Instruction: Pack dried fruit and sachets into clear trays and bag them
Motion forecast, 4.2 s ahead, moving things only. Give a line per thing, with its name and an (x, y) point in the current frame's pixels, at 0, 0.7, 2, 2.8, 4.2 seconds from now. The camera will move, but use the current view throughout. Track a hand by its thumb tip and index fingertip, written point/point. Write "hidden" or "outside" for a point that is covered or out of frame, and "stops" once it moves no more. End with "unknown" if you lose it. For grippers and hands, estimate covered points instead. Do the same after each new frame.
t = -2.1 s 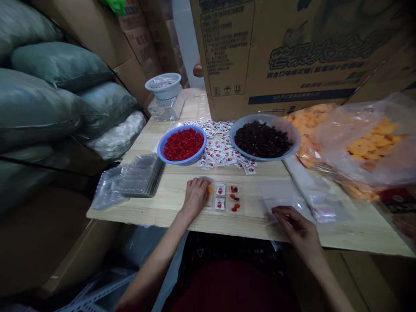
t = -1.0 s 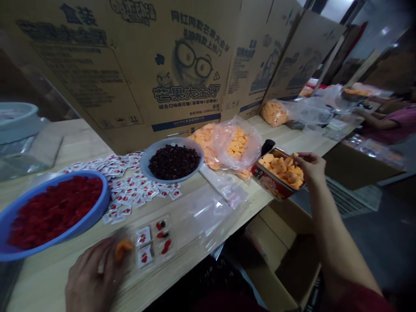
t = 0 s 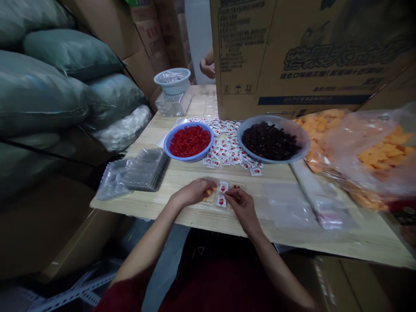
orange dried mango piece: (209, 192) (207, 192) (204, 199) stops
clear plastic tray lid: hidden hidden (138, 171) (131, 149) (219, 185)
left hand: (208, 193)/(217, 190) (207, 197)/(210, 195) (155, 169)/(154, 174) (126, 158)/(129, 158) (219, 183)/(219, 170)
right hand: (225, 195)/(227, 195) (212, 195)/(207, 199) (261, 193)/(258, 189) (248, 200)/(245, 196) (232, 192)/(229, 177)

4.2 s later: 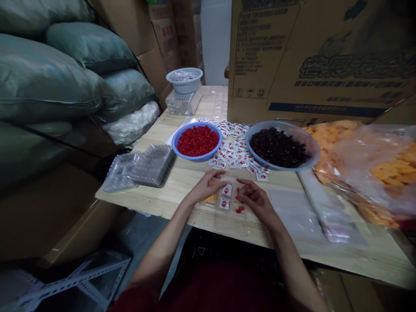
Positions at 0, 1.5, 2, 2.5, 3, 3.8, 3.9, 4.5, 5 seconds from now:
clear tray with fruit and sachets: (226, 197) (234, 206) (236, 203) (222, 193) (222, 195) (247, 215) (248, 221) (251, 226) (251, 226)
orange dried mango piece: (210, 199) (219, 206) (223, 212) (211, 205) (212, 207) (233, 225) (232, 231) stops
clear plastic tray lid: (226, 186) (234, 204) (236, 202) (222, 192) (222, 193) (247, 213) (248, 219) (251, 224) (251, 225)
left hand: (227, 184)/(227, 171) (214, 194)/(214, 193) (223, 205)/(223, 200) (210, 199)/(211, 195) (210, 200)/(212, 196) (233, 217)/(232, 210) (233, 222)/(231, 214) (238, 224)/(237, 218) (237, 222)/(237, 215)
right hand: (240, 194)/(237, 180) (252, 198)/(257, 187) (271, 208)/(273, 200) (273, 223)/(277, 224) (279, 231)/(276, 233) (282, 216)/(284, 223) (282, 217)/(284, 223) (276, 211)/(274, 214) (277, 208)/(276, 212)

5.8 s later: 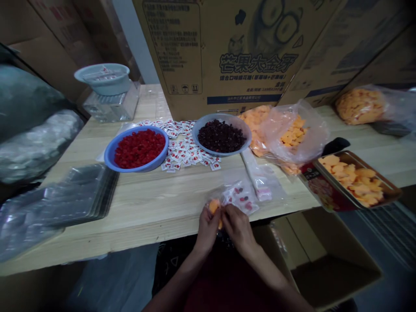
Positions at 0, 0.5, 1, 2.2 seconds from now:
clear tray with fruit and sachets: (231, 201) (237, 200) (238, 200) (329, 237)
clear plastic tray lid: (231, 199) (237, 198) (238, 198) (329, 235)
small clear plastic bag: (237, 198) (239, 199) (238, 200) (320, 234)
left hand: (221, 208)/(220, 207) (220, 215)/(216, 215) (212, 207)/(215, 202) (274, 220)/(277, 202)
right hand: (227, 214)/(224, 217) (221, 214)/(221, 220) (225, 231)/(216, 215) (389, 253)/(381, 249)

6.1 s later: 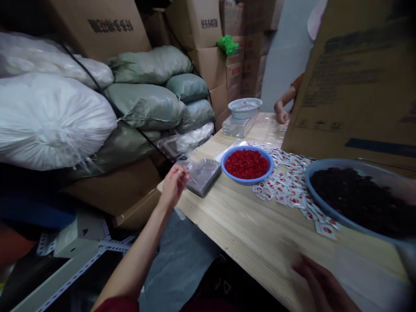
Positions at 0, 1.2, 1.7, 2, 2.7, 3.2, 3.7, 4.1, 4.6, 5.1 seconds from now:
clear compartment tray: (176, 152) (284, 247) stops
red dried fruit piece: hidden (250, 163) (303, 244) stops
dark dried fruit piece: hidden (346, 196) (340, 221) (304, 245) stops
red dried fruit piece: hidden hidden hidden hidden (243, 168) (253, 170) (303, 257) (298, 257) stops
dark dried fruit piece: hidden hidden hidden hidden (365, 206) (376, 210) (315, 262) (309, 258) stops
left hand: (184, 172)/(185, 175) (253, 163)/(253, 165) (304, 244)/(303, 245) (298, 231)/(298, 234) (247, 169)/(245, 169) (256, 171)/(257, 167) (308, 263)/(312, 266) (249, 169)/(248, 165) (243, 176)/(243, 175) (254, 168)/(256, 166)

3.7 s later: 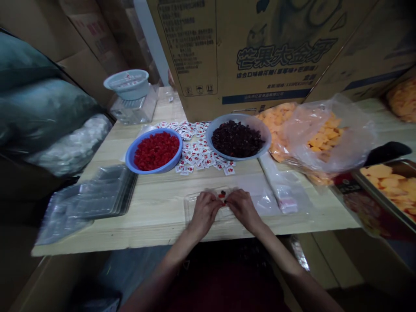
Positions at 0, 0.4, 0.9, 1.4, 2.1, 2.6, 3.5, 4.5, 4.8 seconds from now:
pair of red dried fruit pieces: hidden hidden hidden (168, 150) (224, 210) stops
white and red sachet: hidden hidden hidden hidden hidden hidden (221, 191) (208, 210) (210, 212)
left hand: (222, 206)/(226, 205) (158, 158)/(156, 154) (160, 167)/(160, 165) (166, 154)/(168, 151) (223, 216)/(226, 216) (219, 212)/(223, 211) (205, 196)/(205, 198) (211, 216)/(209, 211) (209, 217)/(210, 208)
right hand: (227, 203)/(225, 205) (240, 186)/(236, 186) (233, 197)/(228, 194) (226, 227)/(218, 220) (236, 220)/(230, 214) (232, 222)/(224, 217) (226, 191)/(223, 192) (216, 215)/(208, 210) (216, 214)/(209, 210)

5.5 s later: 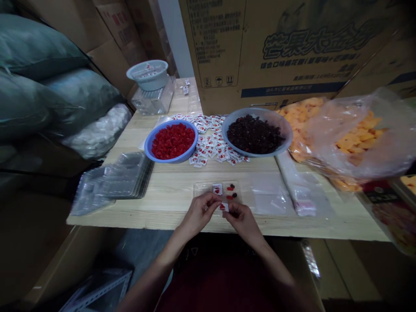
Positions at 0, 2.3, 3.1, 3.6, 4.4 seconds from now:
large plastic bag of dried mango: (361, 137) (361, 134) (397, 130) (396, 131) (382, 130)
left hand: (221, 202)/(222, 204) (216, 193)/(216, 189) (337, 151)/(343, 143) (362, 138)/(353, 134) (350, 120)/(340, 125)
right hand: (222, 211)/(227, 217) (367, 136)/(374, 139) (391, 135)/(400, 137) outside (373, 135)/(386, 141)

